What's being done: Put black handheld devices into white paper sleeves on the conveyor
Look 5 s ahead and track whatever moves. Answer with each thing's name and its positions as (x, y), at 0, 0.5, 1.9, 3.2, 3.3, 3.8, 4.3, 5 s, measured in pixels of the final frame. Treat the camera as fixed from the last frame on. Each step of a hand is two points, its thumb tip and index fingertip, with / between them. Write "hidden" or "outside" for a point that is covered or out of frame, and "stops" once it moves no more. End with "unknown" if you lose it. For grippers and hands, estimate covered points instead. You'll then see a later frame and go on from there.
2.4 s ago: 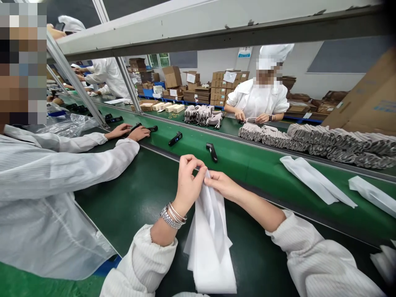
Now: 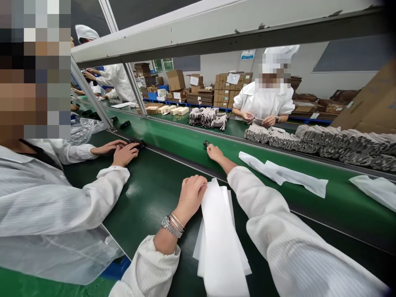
white paper sleeve: (221, 239) (223, 243) (285, 178) stops
black handheld device: (207, 146) (222, 162) hidden hidden hidden hidden hidden hidden
left hand: (204, 186)/(207, 188) (210, 185)/(211, 188) (195, 180)/(197, 180) (99, 212)/(92, 205) (114, 242)/(121, 237) (189, 260)/(194, 254) (207, 246)/(210, 243) (218, 264)/(221, 261)
right hand: (205, 150)/(207, 149) (220, 167)/(232, 142) (228, 161)/(225, 156) (220, 178)/(217, 181) stops

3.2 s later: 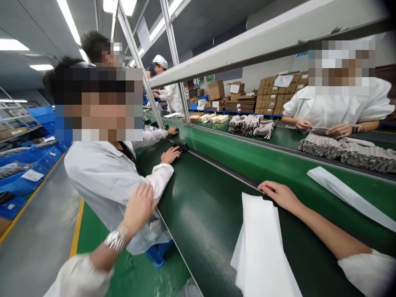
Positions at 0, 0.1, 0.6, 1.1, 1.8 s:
left hand: (161, 193)/(156, 187) (168, 219)/(171, 217) (230, 258)/(235, 254) (251, 251)/(254, 249) (263, 273)/(267, 273)

